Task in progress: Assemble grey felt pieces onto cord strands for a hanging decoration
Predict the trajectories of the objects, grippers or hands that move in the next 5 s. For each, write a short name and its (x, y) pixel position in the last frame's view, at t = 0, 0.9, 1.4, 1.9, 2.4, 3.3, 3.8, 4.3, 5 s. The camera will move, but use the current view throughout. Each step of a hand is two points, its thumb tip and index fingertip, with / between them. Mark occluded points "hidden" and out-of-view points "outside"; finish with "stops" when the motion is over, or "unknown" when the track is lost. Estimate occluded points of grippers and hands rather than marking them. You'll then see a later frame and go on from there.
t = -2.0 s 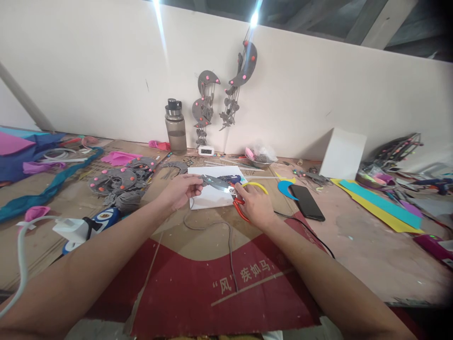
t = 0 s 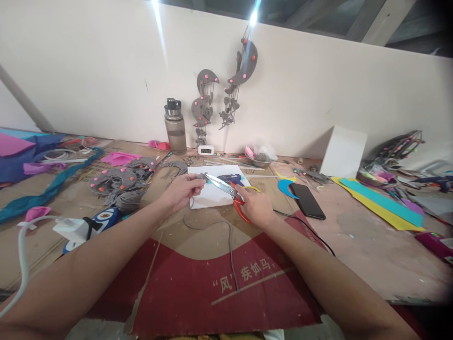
left hand: (209, 182)/(203, 185) (210, 185)/(208, 182) (210, 185)/(208, 181) (210, 185)/(207, 185) (205, 180)/(204, 179) (205, 180)/(202, 182) (204, 179)/(202, 179) (201, 175)/(200, 175) (203, 177)/(199, 177)

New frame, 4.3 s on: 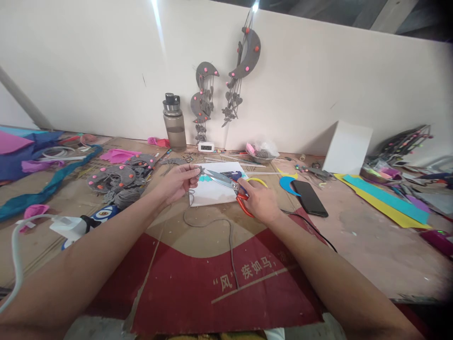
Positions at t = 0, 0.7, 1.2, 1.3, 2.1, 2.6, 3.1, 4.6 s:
small grey felt piece: (200, 171) (201, 171) (203, 173) (203, 173) (199, 171) (196, 177) stops
right hand: (243, 192)/(239, 184) (241, 195)/(237, 186) (243, 195)/(239, 187) (243, 194)/(239, 187) (241, 194)/(238, 185) (240, 194)/(235, 182) (239, 196)/(234, 184) (236, 198)/(233, 186)

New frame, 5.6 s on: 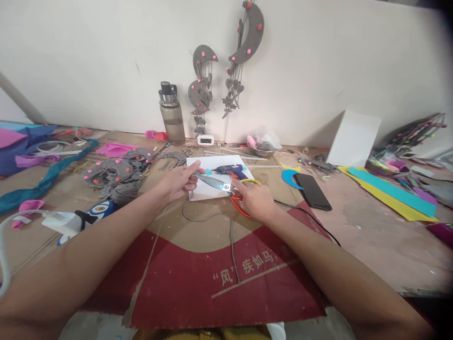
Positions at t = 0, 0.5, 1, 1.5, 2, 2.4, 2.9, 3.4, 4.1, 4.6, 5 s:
scissors with red and yellow handles: (231, 189) (234, 186) (233, 186) (233, 186) (233, 186) (233, 185) (232, 188) (232, 191) (233, 192) (237, 193) (247, 191)
small grey felt piece: (195, 174) (200, 168) (196, 164) (198, 163) (200, 164) (200, 165) (199, 164) (199, 166) (195, 170) (200, 183) (221, 183)
left hand: (202, 163)/(203, 173) (203, 163)/(203, 173) (196, 164)/(198, 157) (200, 164)/(196, 160) (202, 166)/(195, 162) (203, 167)/(195, 163) (200, 166)/(194, 162) (199, 166)/(193, 161) (195, 168)/(191, 165) (205, 182)/(200, 178) (219, 187)/(214, 183)
right hand: (236, 193)/(233, 185) (236, 192)/(233, 182) (232, 191)/(231, 179) (235, 192)/(234, 181) (236, 192)/(235, 182) (236, 192)/(236, 183) (235, 193)/(233, 188) (227, 196)/(231, 196) (233, 199)/(238, 192) (245, 200)/(242, 190) (228, 189)/(225, 185)

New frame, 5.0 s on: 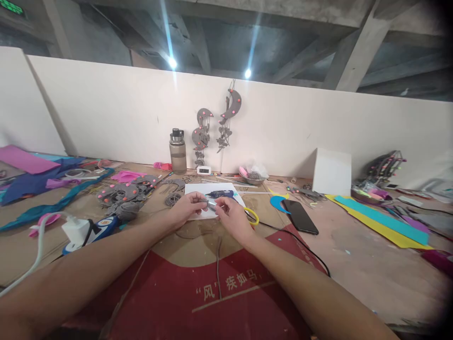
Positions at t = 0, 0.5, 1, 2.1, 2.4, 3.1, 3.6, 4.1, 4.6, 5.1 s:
scissors with red and yellow handles: (237, 210) (237, 210) (237, 210) (237, 210) (237, 210) (237, 210) (228, 215) (234, 211) stops
small grey felt piece: (211, 202) (211, 209) (212, 212) (212, 209) (212, 212) (202, 200) (202, 202) (197, 195) (201, 197) (201, 198)
grey cord strand: (219, 239) (219, 240) (220, 239) (219, 239) (216, 241) (214, 236) (213, 234) stops
left hand: (209, 205)/(206, 203) (211, 211)/(209, 207) (211, 214)/(211, 212) (211, 212)/(210, 209) (211, 214)/(210, 211) (204, 202)/(202, 197) (206, 207)/(203, 200) (200, 195)/(198, 196) (204, 200)/(202, 204) (203, 199)/(202, 202)
right hand: (216, 207)/(215, 204) (213, 212)/(213, 213) (213, 214)/(215, 217) (216, 211)/(215, 213) (213, 213)/(214, 216) (217, 208)/(216, 210) (239, 225)/(231, 210) (235, 219)/(230, 206) (236, 221)/(229, 208) (243, 219)/(233, 208)

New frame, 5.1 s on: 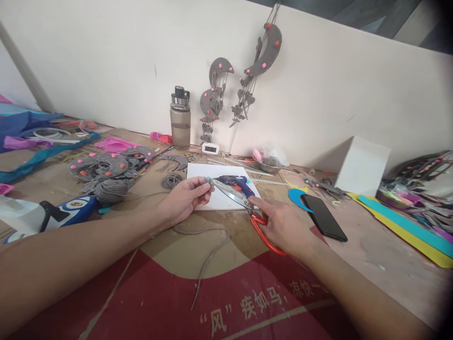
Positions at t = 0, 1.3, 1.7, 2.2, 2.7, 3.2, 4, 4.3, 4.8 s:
right hand: (262, 216)/(249, 200) (263, 217)/(251, 203) (263, 217)/(249, 204) (259, 221)/(245, 209) (256, 222)/(243, 213) (254, 221)/(243, 210) (253, 222)/(244, 209) (255, 222)/(244, 211) (249, 219)/(242, 207)

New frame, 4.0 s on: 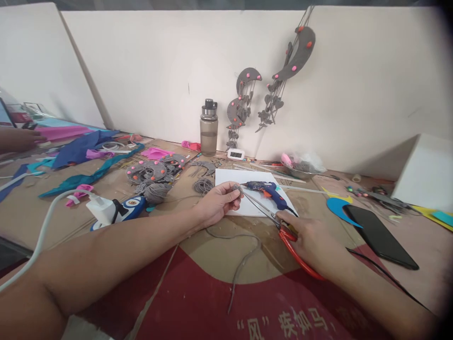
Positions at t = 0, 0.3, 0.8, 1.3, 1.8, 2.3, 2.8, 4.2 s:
scissors with red and yellow handles: (279, 224) (279, 223) (278, 220) (287, 211) (279, 219) (278, 222) (291, 227) (291, 227)
right hand: (286, 231)/(275, 217) (288, 231)/(275, 218) (281, 227)/(272, 215) (293, 225)/(281, 205) (282, 229)/(278, 215) (285, 220)/(278, 214) (248, 197)/(245, 196) (258, 193)/(255, 202)

